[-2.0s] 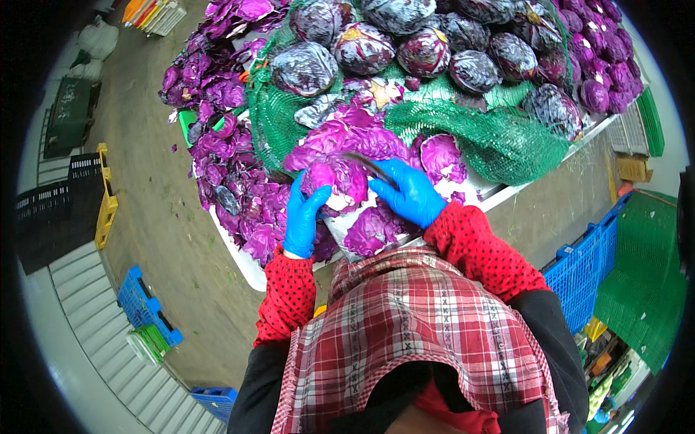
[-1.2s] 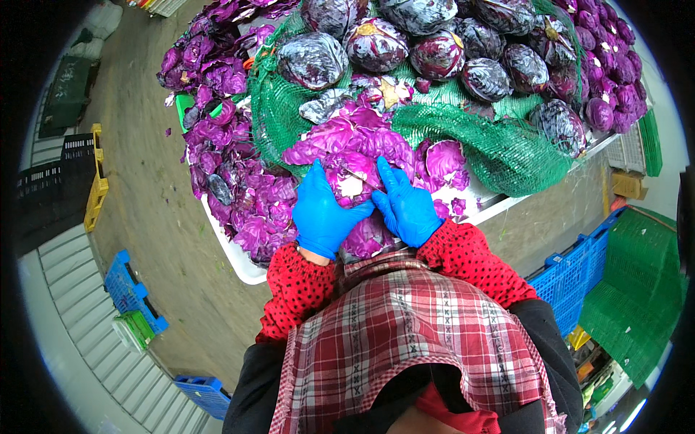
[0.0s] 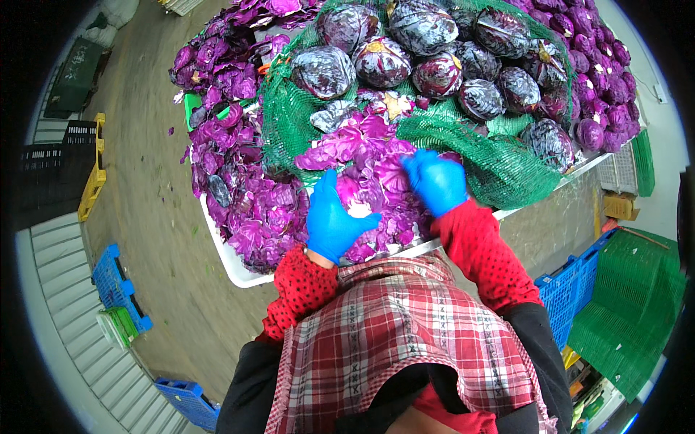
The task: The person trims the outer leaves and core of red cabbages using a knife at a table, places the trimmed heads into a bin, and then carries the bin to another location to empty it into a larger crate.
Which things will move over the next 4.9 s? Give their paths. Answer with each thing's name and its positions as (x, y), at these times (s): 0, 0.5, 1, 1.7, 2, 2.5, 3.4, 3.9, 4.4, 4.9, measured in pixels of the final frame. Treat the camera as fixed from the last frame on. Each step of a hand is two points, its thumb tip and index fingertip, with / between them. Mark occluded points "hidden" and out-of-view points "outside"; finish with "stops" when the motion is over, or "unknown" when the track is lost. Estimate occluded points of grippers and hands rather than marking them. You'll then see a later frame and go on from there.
curved knife: (400, 163) (388, 192) (396, 165) (399, 147) (385, 208) (356, 193) (358, 226) (397, 207) (466, 160) (589, 155)
red cabbage: (356, 197) (356, 195) (360, 196) (354, 209) (356, 202) (332, 220) (327, 222) (336, 235) (382, 200) (595, 124)
left hand: (374, 213)/(332, 169) (371, 215)/(328, 170) (375, 217)/(332, 168) (364, 238)/(328, 186) (370, 227)/(331, 177) (345, 242)/(305, 199) (282, 204)/(323, 186) (279, 223)/(338, 194) (404, 174)/(410, 163) (501, 176)/(495, 153)
right hand: (401, 169)/(415, 171) (394, 188)/(413, 187) (397, 169)/(417, 174) (398, 166)/(415, 159) (397, 212)/(414, 209) (353, 213)/(354, 201) (369, 219)/(362, 202) (387, 250)/(373, 203) (466, 188)/(441, 145) (620, 148)/(605, 129)

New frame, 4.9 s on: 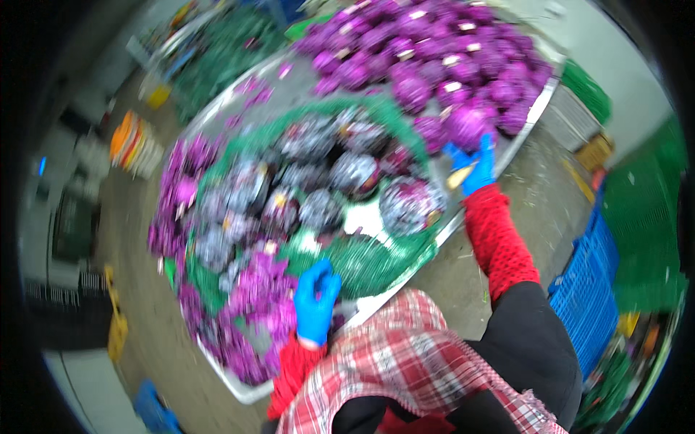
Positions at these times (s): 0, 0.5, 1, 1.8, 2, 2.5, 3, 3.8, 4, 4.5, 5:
curved knife: (459, 176) (388, 218) (355, 291) (311, 299) (297, 299) (292, 316) (276, 313) (288, 311) (294, 302) hidden hidden
red cabbage: (468, 127) (472, 143) stops
red cabbage: hidden (356, 261) (313, 277) (283, 337) (281, 339) (261, 333) (256, 331) (258, 318) (259, 314) (247, 320) (241, 315)
green mesh sack: (364, 260) (353, 263) (317, 291) (336, 276) stops
bunch of loose cabbage leaves: (264, 291) (264, 291) (243, 303) (228, 293) stops
left hand: (336, 281)/(324, 265) (362, 295)/(329, 266) (281, 319)/(278, 302) (262, 336)/(249, 329) (276, 345)/(251, 331) (252, 336)/(229, 321) (277, 351)/(227, 318) (265, 331)/(227, 301) (262, 321)/(232, 297) (263, 332)/(214, 313) (245, 320)/(212, 304)
right hand: (488, 134)/(465, 129) (383, 238)/(388, 228) (344, 301)/(343, 276) (292, 310)/(295, 301) (287, 323)/(294, 309) (283, 317)/(299, 341) (297, 330)/(282, 310) (301, 315)/(298, 309) (295, 314)/(297, 301) (290, 320)/(286, 310) (279, 315)/(277, 304)

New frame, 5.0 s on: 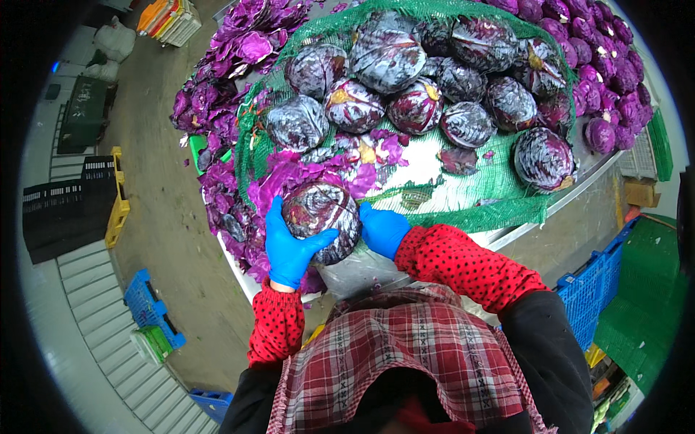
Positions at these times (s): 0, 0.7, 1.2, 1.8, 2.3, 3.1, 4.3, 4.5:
curved knife: hidden (338, 214) (356, 183) (337, 206) (349, 236) (364, 226) (339, 202) (359, 239)
red cabbage: (320, 221) (302, 225) (293, 244) (307, 249) (301, 231) (302, 232) (298, 234) (305, 231)
left hand: (332, 232)/(278, 198) (297, 229)/(274, 208) (285, 269)/(264, 227) (292, 254)/(275, 235) (283, 232)/(274, 210) (277, 226)/(256, 208) (279, 241)/(267, 211) (282, 225)/(275, 203)
right hand: (364, 227)/(364, 212) (354, 220)/(353, 210) (353, 204)/(362, 175) (344, 232)/(338, 219) (359, 249)/(367, 246) (375, 239)/(383, 240) (343, 223)/(342, 208) (365, 247)/(363, 236)

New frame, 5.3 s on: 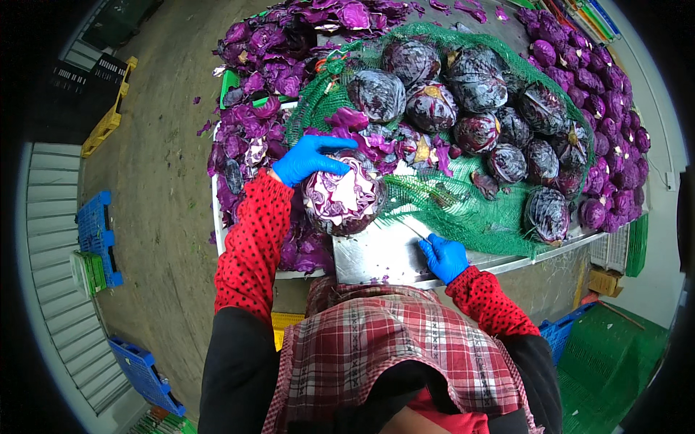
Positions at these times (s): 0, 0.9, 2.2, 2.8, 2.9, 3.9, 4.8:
curved knife: (414, 230) (418, 223) (376, 195) (405, 180) (383, 211) (380, 220) (373, 173)
red cabbage: (342, 193) (356, 193) (365, 204) (370, 212) (366, 218) (361, 222) (359, 224)
left hand: (341, 168)/(352, 140) (357, 165)/(364, 145) (374, 217)/(333, 173) (375, 230)/(337, 180) (375, 227)/(338, 178) (373, 237)/(336, 191) (363, 246)/(340, 190)
right hand: (421, 246)/(426, 246) (420, 229)/(432, 229) (385, 209)/(403, 173) (404, 196)/(418, 181) (394, 222)/(410, 192) (384, 233)/(403, 202) (377, 191)/(389, 176)

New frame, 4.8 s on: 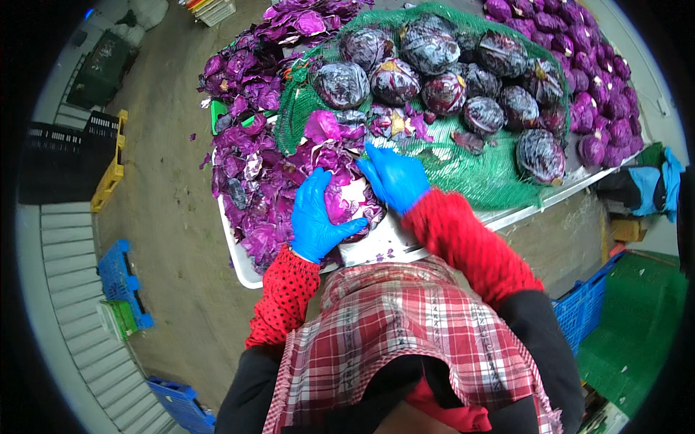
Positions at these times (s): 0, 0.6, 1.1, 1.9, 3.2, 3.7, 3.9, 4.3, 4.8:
curved knife: (352, 152) (367, 162) (357, 134) (361, 164) (373, 173) (361, 132) (362, 185) (365, 179) (363, 176)
red cabbage: (350, 201) (363, 216) (351, 184) (357, 188) (341, 201) (332, 196) (330, 195) (332, 194) (325, 189)
left hand: (359, 222)/(324, 173) (389, 234)/(338, 193) (366, 208)/(338, 162) (376, 212)/(336, 174) (357, 221)/(308, 183) (318, 176)/(306, 174) (311, 175)/(305, 177) (309, 174)/(306, 176) (324, 187)/(317, 166)
right hand: (359, 166)/(369, 152) (372, 170)/(386, 179) (368, 146)/(380, 142) (376, 177)/(385, 158) (368, 176)/(376, 182) (356, 152)/(365, 155) (340, 203)/(357, 176) (355, 189)/(360, 183) (353, 190)/(359, 188)

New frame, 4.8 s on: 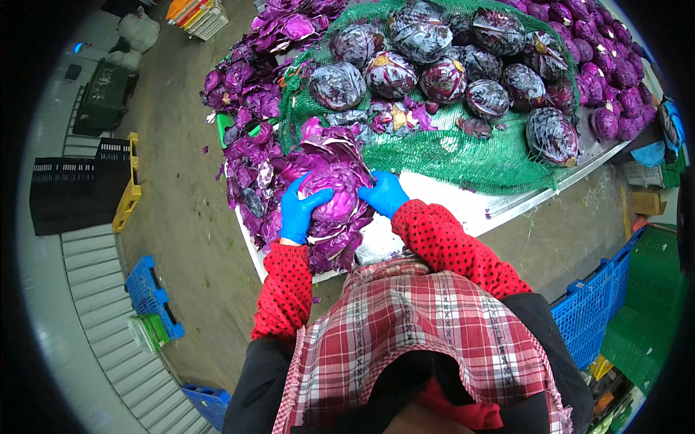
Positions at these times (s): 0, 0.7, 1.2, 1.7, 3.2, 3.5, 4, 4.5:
curved knife: (367, 176) (297, 182) (327, 163) (316, 191) (355, 222) (396, 156) (485, 225) (589, 172)
red cabbage: (330, 194) (277, 216) (296, 221) (288, 210) (345, 257) (360, 267) (460, 176) (599, 137)
left hand: (327, 193)/(319, 174) (249, 233)/(257, 206) (265, 234)/(267, 207) (262, 216)/(274, 189) (324, 226)/(342, 219) (352, 247)/(365, 236) (392, 177)/(416, 159) (460, 198)/(450, 160)
right hand: (358, 192)/(365, 188) (295, 218)/(295, 179) (329, 198)/(335, 200) (330, 207)/(330, 160) (367, 259)/(356, 231) (379, 204)/(380, 203) (495, 171)/(460, 168) (608, 153)/(593, 147)

